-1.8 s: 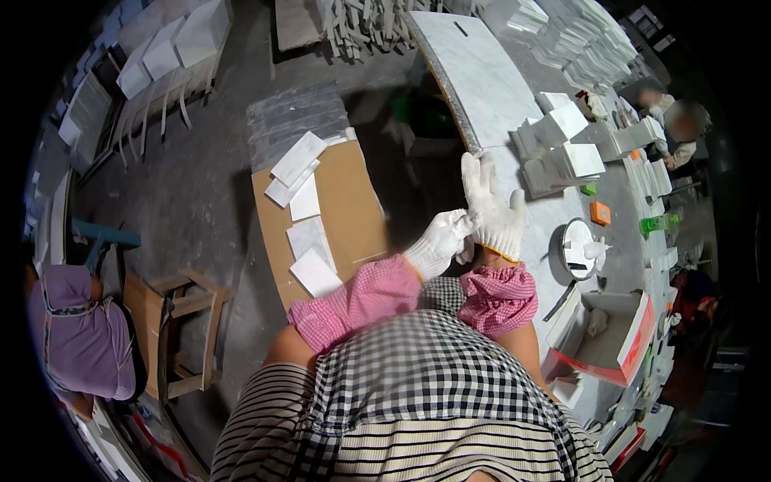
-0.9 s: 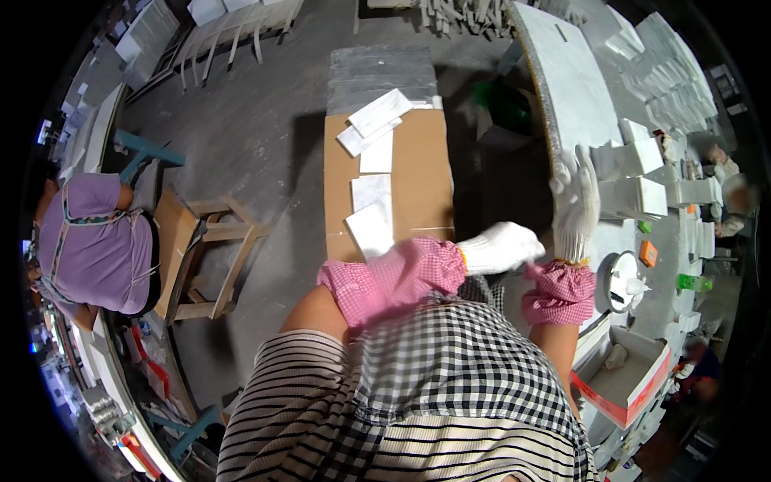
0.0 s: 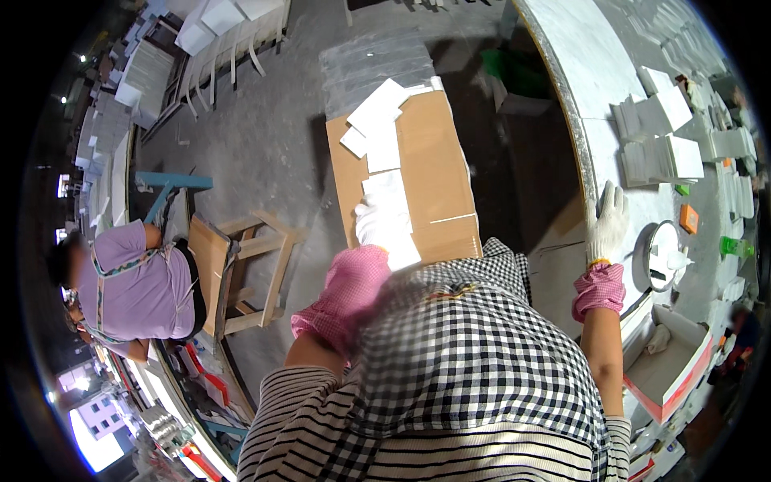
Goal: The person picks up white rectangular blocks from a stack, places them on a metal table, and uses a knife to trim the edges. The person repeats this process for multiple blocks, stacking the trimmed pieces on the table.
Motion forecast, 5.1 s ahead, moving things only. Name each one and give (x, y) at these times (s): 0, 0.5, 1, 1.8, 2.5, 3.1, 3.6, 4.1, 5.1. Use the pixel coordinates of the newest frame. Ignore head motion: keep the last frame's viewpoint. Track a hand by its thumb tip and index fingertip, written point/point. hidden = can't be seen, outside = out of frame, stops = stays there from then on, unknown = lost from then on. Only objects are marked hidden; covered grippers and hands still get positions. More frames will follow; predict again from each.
brown cardboard sheet: (412, 184) (412, 184) (412, 184) (412, 184) (412, 184) (415, 188) (412, 187) (443, 115) hidden
white rectangular marble tile: (396, 245) (394, 217) (394, 217) (394, 217) (394, 217) (392, 219) (387, 220) (420, 122) hidden
white rectangular marble tile: (377, 106) (377, 106) (377, 106) (373, 115) (374, 121) (369, 126) (364, 131) hidden hidden
left hand: (405, 216)/(367, 204) (404, 188)/(366, 161) (400, 168)/(365, 134) (375, 137)/(354, 115) (396, 137)/(352, 123) (390, 146)/(349, 129) (382, 145)/(356, 119) (532, 100)/(516, 71) (624, 104)/(620, 115)
right hand: (595, 201)/(613, 182) (594, 201)/(611, 183) (594, 202)/(612, 184) (594, 203)/(613, 184) (594, 204)/(613, 185) (592, 204)/(613, 185) (593, 211)/(608, 194) (612, 203)/(611, 191) (613, 201)/(612, 203)

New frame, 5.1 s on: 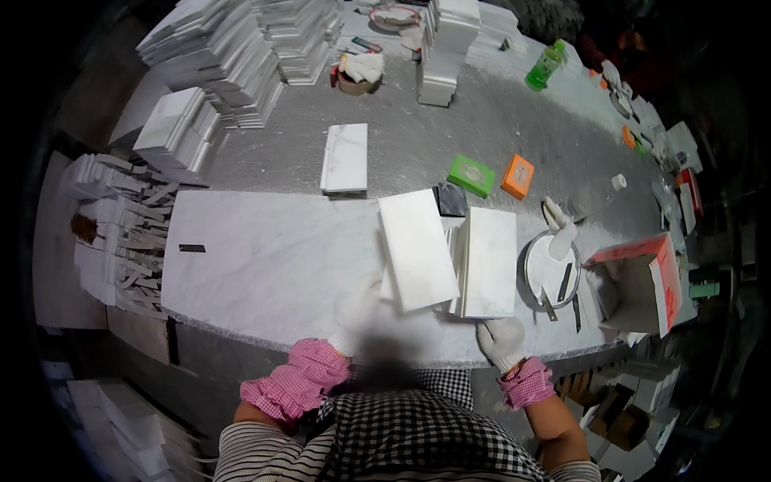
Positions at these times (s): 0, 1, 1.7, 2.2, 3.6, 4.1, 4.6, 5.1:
wooden stool: hidden hidden hidden (481, 444) (470, 444) (471, 444) (470, 457) (470, 457)
left hand: (382, 286)/(388, 273) (391, 310)/(383, 288) (390, 342)/(388, 325) (318, 388)/(310, 387) (319, 421)/(314, 418) (303, 428)/(301, 426) (416, 371)/(423, 363) (402, 362)/(411, 355)
right hand: (480, 323)/(481, 322) (486, 310)/(484, 299) (485, 329)/(487, 316) (484, 339)/(487, 327) (451, 450)/(449, 453) (468, 450)/(470, 454) (413, 300)/(455, 265) (418, 265)/(466, 230)

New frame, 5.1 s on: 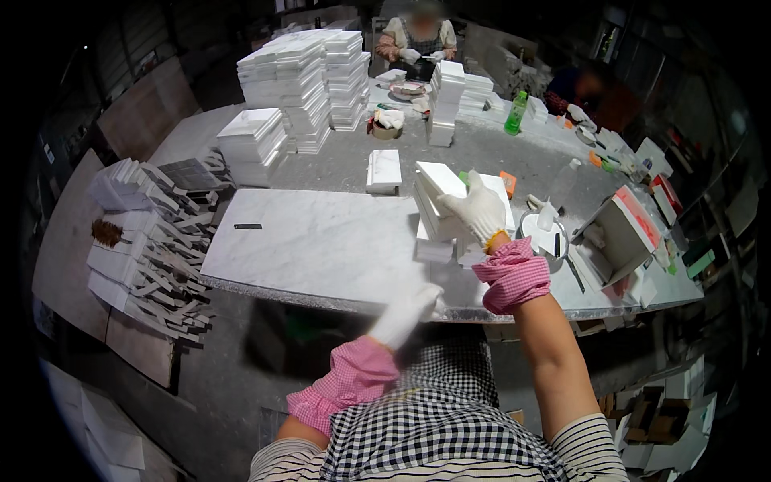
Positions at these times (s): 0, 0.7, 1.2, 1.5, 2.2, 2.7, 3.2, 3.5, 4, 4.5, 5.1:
white rectangular marble tile: (441, 184) (396, 276) (407, 286) (411, 290) (421, 303) (373, 270) (343, 239) stops
left hand: (436, 287)/(441, 292) (353, 255)/(402, 249) (365, 258)/(405, 258) (371, 262)/(410, 263) (392, 272)/(419, 273) (350, 244)/(368, 249) (331, 222)/(328, 230) (369, 186)/(344, 179) (449, 167)/(425, 152) (421, 152)/(419, 136) (437, 159)/(403, 156)
right hand: (441, 203)/(469, 187) (454, 295)/(451, 276) (442, 289)/(421, 287) (438, 287)/(419, 286) (437, 275)/(419, 278) (433, 316)/(431, 305) (493, 281)/(501, 264) (490, 280)/(497, 263) (496, 277)/(500, 265) (380, 240)/(372, 222) (385, 288)/(379, 262)

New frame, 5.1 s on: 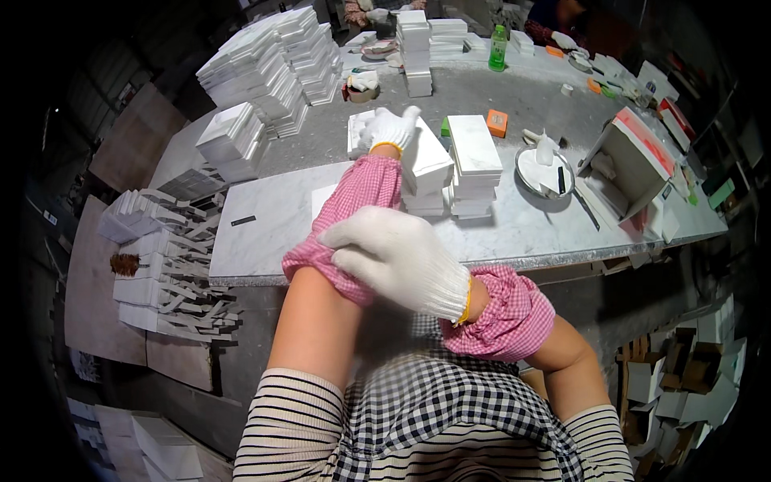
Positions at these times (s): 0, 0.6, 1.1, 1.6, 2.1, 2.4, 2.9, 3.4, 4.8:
white rectangular marble tile: (426, 149) (424, 146) (395, 209) (406, 251) (411, 255) (412, 257) (406, 260) (404, 260) (327, 207)
left hand: (411, 109)/(378, 114) (426, 132)/(387, 122) (419, 202)/(376, 163) (395, 240)/(388, 213) (405, 265)/(410, 264) (403, 255)/(412, 260) (394, 253)/(407, 249) (391, 255)/(408, 251) (342, 180)/(327, 178)
right hand: (343, 260)/(334, 234) (454, 249)/(449, 233) (433, 248)/(424, 236) (427, 284)/(420, 269) (440, 270)/(421, 266) (455, 260)/(428, 266) (450, 260)/(421, 273) (430, 274)/(414, 282) (475, 240)/(480, 219)

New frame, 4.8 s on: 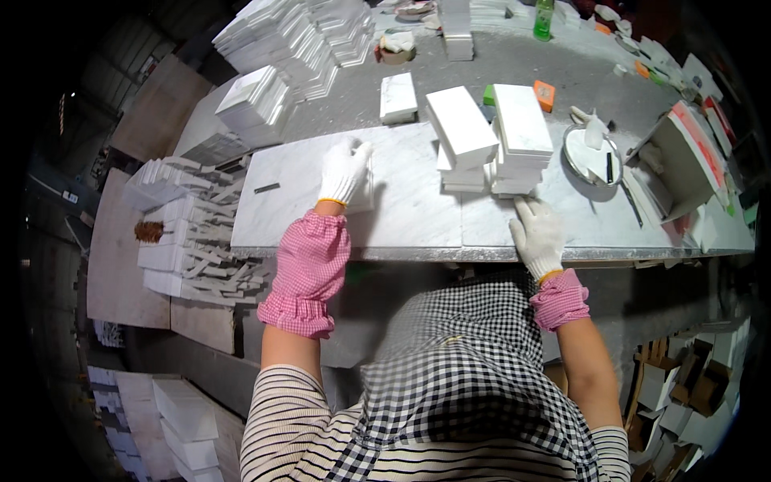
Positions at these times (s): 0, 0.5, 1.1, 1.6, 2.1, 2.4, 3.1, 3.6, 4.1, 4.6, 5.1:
white rectangular marble tile: (460, 119) (462, 117) (444, 125) (427, 134) (418, 183) (426, 195) (361, 180) (346, 178) stops
left hand: (372, 147)/(356, 144) (482, 113)/(432, 87) (440, 108)/(419, 111) (410, 144)/(416, 146) (411, 198)/(416, 195) (416, 209)/(421, 204) (350, 177)/(355, 185) (337, 179)/(331, 188) (369, 158)/(348, 145) (384, 198)/(360, 178) (481, 112)/(440, 88)

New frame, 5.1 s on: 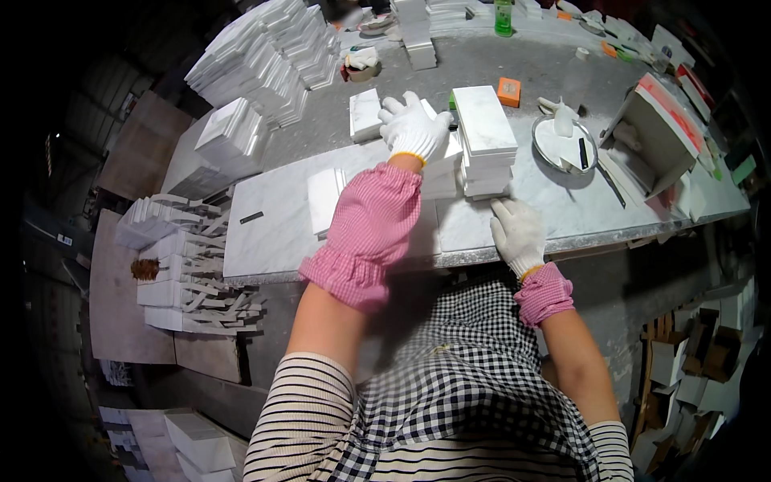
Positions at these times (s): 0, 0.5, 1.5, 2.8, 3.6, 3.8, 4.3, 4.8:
white rectangular marble tile: (431, 133) (414, 144) (399, 224) (417, 250) (425, 249) (421, 245) (423, 252) (414, 247)
left hand: (446, 118)/(404, 100) (435, 136)/(388, 107) (382, 210)/(403, 200) (403, 236)/(408, 234) (406, 237)/(413, 239) (399, 235)/(411, 238) (395, 227)/(413, 227) (432, 251)/(417, 214)
right hand: (496, 217)/(497, 205) (495, 218)/(497, 205) (439, 267)/(437, 235) (447, 224)/(439, 198) (469, 214)/(448, 211) (449, 237)/(435, 238) (445, 255)/(430, 250) (429, 280)/(433, 263)

